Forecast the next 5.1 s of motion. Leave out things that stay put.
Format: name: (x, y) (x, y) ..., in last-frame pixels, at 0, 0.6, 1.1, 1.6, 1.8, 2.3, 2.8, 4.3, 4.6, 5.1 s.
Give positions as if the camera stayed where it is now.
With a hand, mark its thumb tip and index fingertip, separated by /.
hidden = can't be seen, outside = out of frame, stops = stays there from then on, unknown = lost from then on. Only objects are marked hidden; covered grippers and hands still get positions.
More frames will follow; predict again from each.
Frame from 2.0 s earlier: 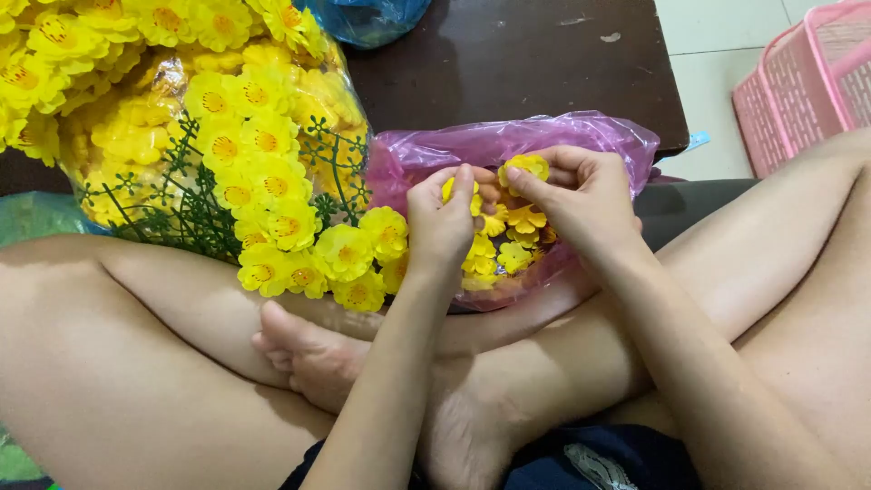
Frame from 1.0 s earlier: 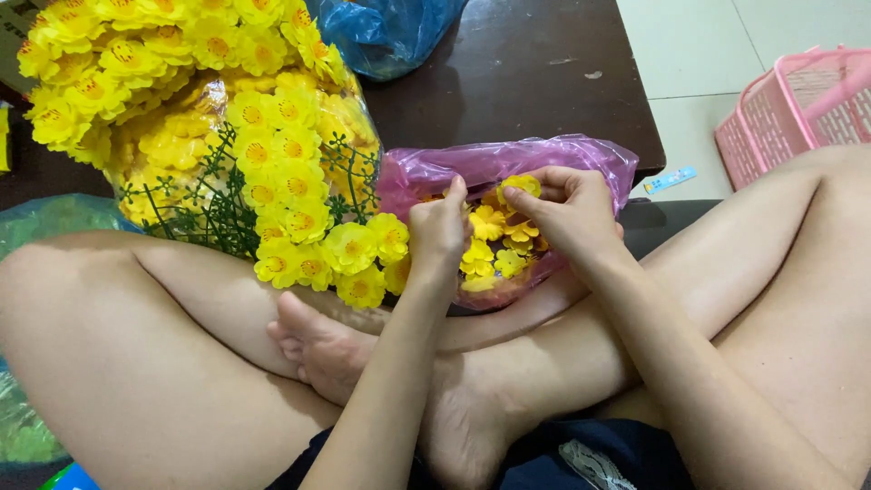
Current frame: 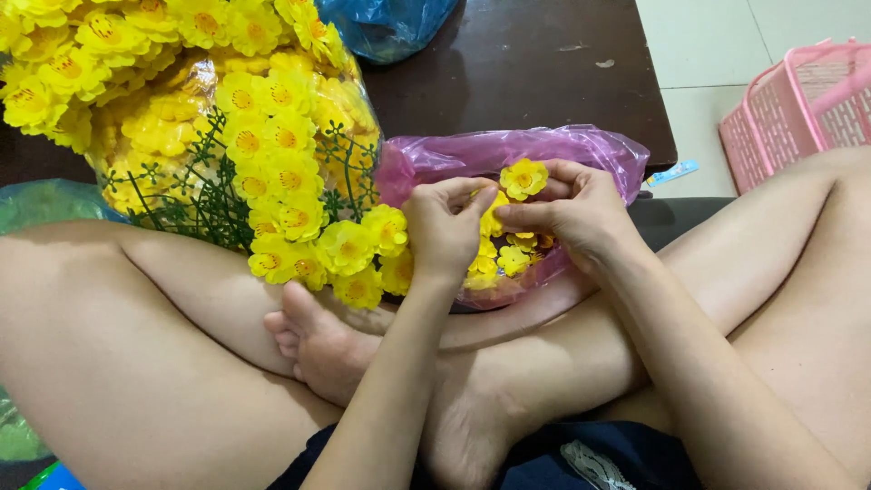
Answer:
artificial yellow blossom branch: (294, 204) (294, 204) (294, 204) (294, 204) (294, 204) (294, 204) (294, 204) (306, 189) (373, 135) (413, 179)
yellow fabric flower: (524, 178) (544, 174) (537, 151) (500, 185) (490, 195) (495, 187) (505, 176) (513, 160) (521, 158) (504, 182)
yellow fabric petal layer: (491, 211) (476, 184) (480, 176) (467, 162) (479, 163) (496, 165) hidden hidden hidden hidden
left hand: (493, 192)/(492, 180) (468, 171)/(465, 171) (483, 206)/(484, 160) (471, 165)/(467, 154) (466, 164)/(471, 159) (473, 167)/(481, 159) (481, 168)/(492, 159) (356, 168)/(348, 184) (408, 112)/(413, 122) (452, 201)/(448, 184)
right hand: (500, 218)/(517, 177) (521, 204)/(543, 168) (526, 144)/(530, 137) (494, 203)/(500, 165) (483, 213)/(495, 183) (486, 204)/(505, 178) (493, 191)/(514, 172) (520, 169)/(522, 150) (521, 173)/(521, 150) (499, 190)/(509, 164)

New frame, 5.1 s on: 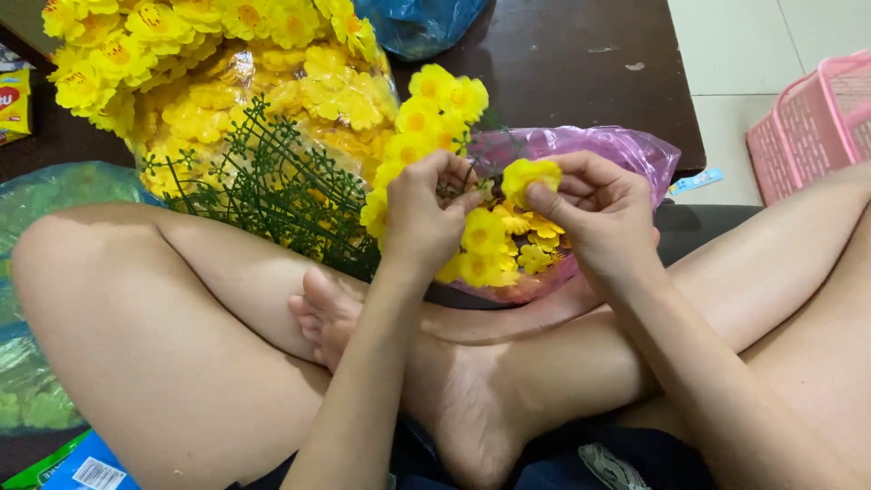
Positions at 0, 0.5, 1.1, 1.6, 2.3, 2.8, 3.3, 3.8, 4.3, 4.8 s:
artificial yellow blossom branch: (435, 177) (452, 168) (449, 163) (454, 165) (454, 166) (452, 165) (450, 165) (453, 166) (312, 101) (333, 104)
yellow fabric flower: (531, 181) (504, 204) (498, 223) (502, 209) (502, 206) (502, 207) (503, 203) (509, 201) hidden hidden
left hand: (475, 199)/(473, 182) (484, 205)/(499, 175) (484, 193)/(485, 169) (489, 202)/(497, 180) (477, 207)/(503, 186) (479, 207)/(501, 193) (482, 193)/(498, 196) (490, 192)/(502, 194) (361, 89)/(368, 102) (379, 114)/(385, 103)
right hand: (526, 188)/(536, 162) (505, 216)/(509, 199) (505, 234)/(515, 213) (503, 212)/(505, 200) (503, 212)/(512, 199) (497, 216)/(511, 196) (494, 214)/(513, 197) (501, 204)/(525, 191) (549, 202)/(556, 214) (588, 251)/(575, 239)

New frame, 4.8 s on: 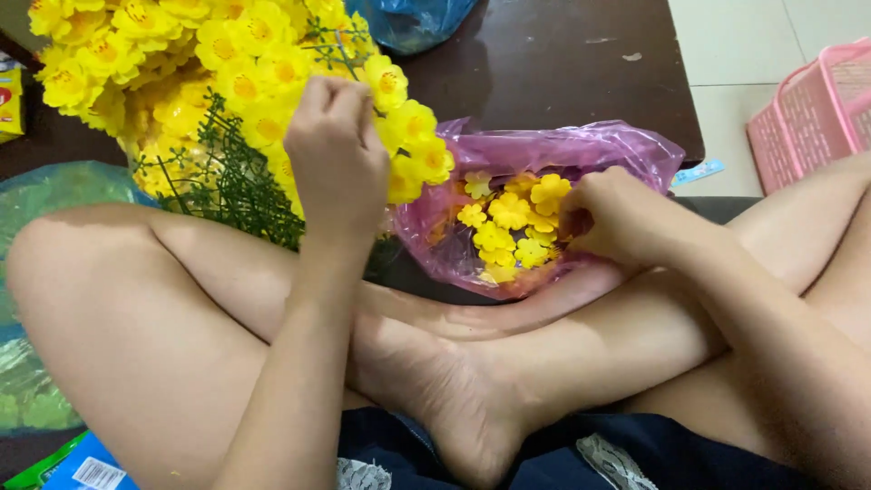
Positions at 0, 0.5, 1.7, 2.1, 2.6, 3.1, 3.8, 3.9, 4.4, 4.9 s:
small yellow fabric flower: hidden hidden hidden hidden (527, 217) (522, 201) (517, 200) (515, 197) (511, 191) (518, 187)
left hand: (363, 111)/(370, 100) (474, 189)/(485, 192) (526, 253)/(519, 231) (517, 229)/(523, 219) (511, 204)/(520, 198) (508, 169)/(516, 185) (506, 184)/(502, 177) (497, 181)/(494, 174) (486, 184)/(500, 168) (499, 186)/(497, 183)
right hand: (580, 247)/(568, 235) (571, 226)/(573, 218) (563, 197)/(555, 183) (568, 201)/(557, 193) (548, 222)/(542, 214) (539, 207)/(538, 198) (536, 204)/(533, 196) (536, 202)/(533, 194) (547, 186)/(536, 173) (545, 183)/(537, 173)

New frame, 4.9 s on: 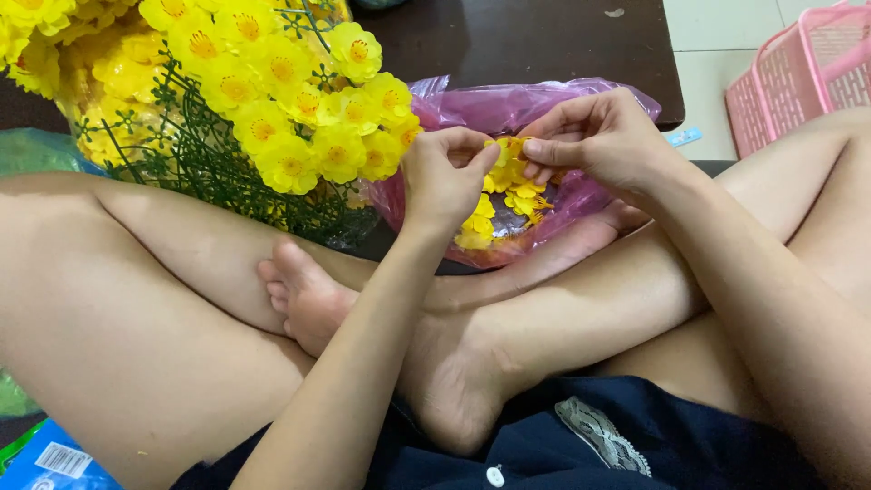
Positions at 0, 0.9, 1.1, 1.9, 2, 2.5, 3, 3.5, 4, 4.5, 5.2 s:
small yellow fabric flower: (508, 158) (512, 153) (513, 153) (511, 149) (513, 150) (544, 121) (549, 119) (542, 135) (542, 144) (542, 152) (553, 124)
yellow fabric petal layer: hidden hidden hidden hidden hidden hidden hidden (519, 175) (517, 164) (515, 165) (503, 152)
left hand: (488, 156)/(485, 155) (494, 154)/(501, 144) (498, 153)/(502, 144) (498, 157)/(502, 141) (502, 164)/(503, 143) (490, 177)/(492, 156) (539, 185)/(498, 146) (529, 180)/(507, 174) (519, 163)/(501, 163) (527, 162)/(509, 159) (514, 153)/(503, 149)
right hand: (536, 153)/(528, 142) (525, 169)/(529, 152) (523, 170)/(530, 151) (520, 165)/(527, 155) (521, 168)/(529, 157) (540, 137)/(557, 113) (541, 119)/(551, 104) (543, 142)/(546, 128) (538, 153)/(538, 141) (528, 182)/(534, 150) (542, 151)/(545, 117)

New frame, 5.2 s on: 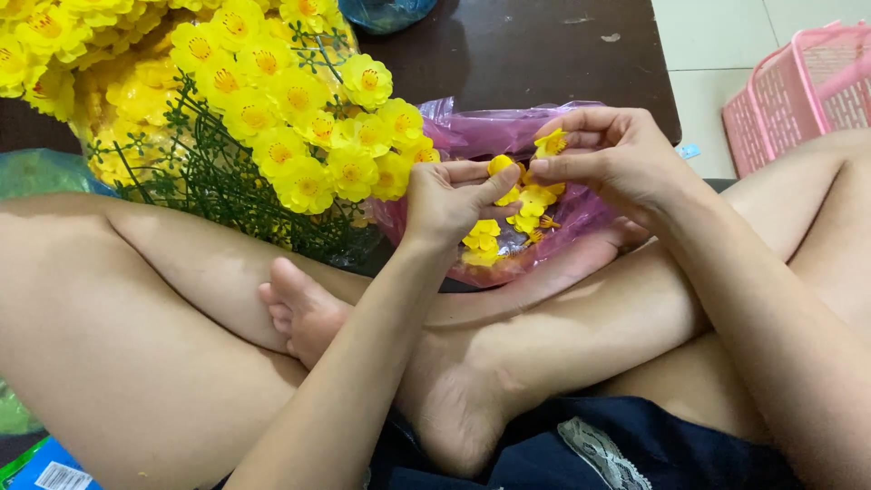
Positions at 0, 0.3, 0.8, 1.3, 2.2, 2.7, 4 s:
small yellow fabric flower: (550, 143) (548, 134) (543, 140) (543, 144) (570, 123) (572, 123) (541, 148)
yellow fabric petal layer: (502, 169) (517, 163) (521, 166) (519, 176) (515, 184) (528, 153) (487, 157)
left hand: (513, 170)/(502, 166) (527, 169)/(509, 162) (532, 177)/(511, 164) (543, 183)/(522, 166) (494, 172)/(503, 168) (517, 163)/(524, 119) (481, 152)/(474, 141)
right hand: (540, 168)/(542, 136) (540, 161)/(541, 128) (541, 170)/(536, 131) (541, 180)/(539, 138) (559, 158)/(563, 122) (565, 151)/(566, 126) (528, 168)/(531, 139)

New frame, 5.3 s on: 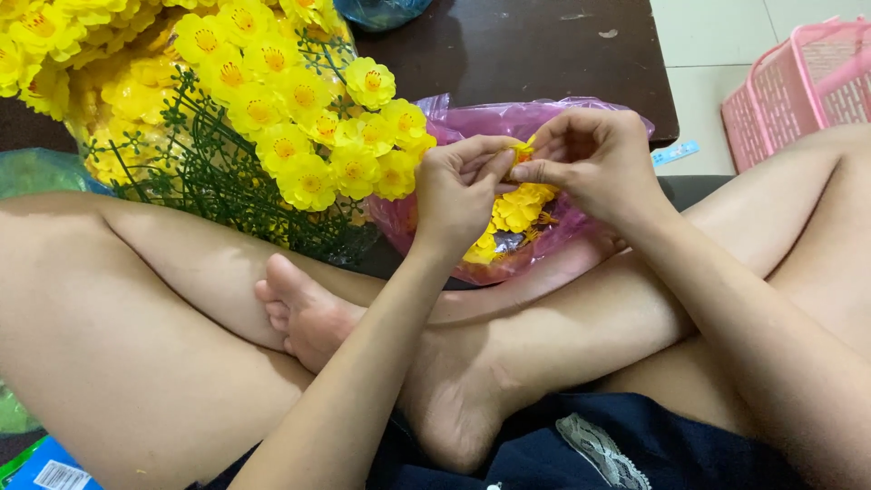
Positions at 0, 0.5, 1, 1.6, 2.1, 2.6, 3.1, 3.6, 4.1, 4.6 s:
small yellow fabric flower: (524, 150) (547, 133) (556, 143) (553, 168) (542, 167) (583, 156) (554, 163) (531, 176) (533, 180) (539, 180)
yellow fabric petal layer: hidden hidden hidden (522, 195) (517, 194) (509, 182) (506, 173) (520, 173) hidden hidden
left hand: (508, 155)/(515, 142) (506, 195)/(510, 189) (505, 207)/(507, 200) (533, 213)/(510, 194) (539, 210)/(516, 195) (517, 189)/(494, 175) (494, 155)/(490, 157) (511, 164)/(511, 156) (519, 173)/(523, 165) (522, 174)/(527, 171)
right hand: (513, 175)/(532, 147) (539, 137)/(534, 121) (558, 145)/(552, 129) (535, 194)/(543, 154) (524, 198)/(535, 159) (555, 178)/(576, 152) (536, 173)/(541, 140) (515, 210)/(531, 182) (517, 207)/(535, 176) (519, 202)/(551, 168)

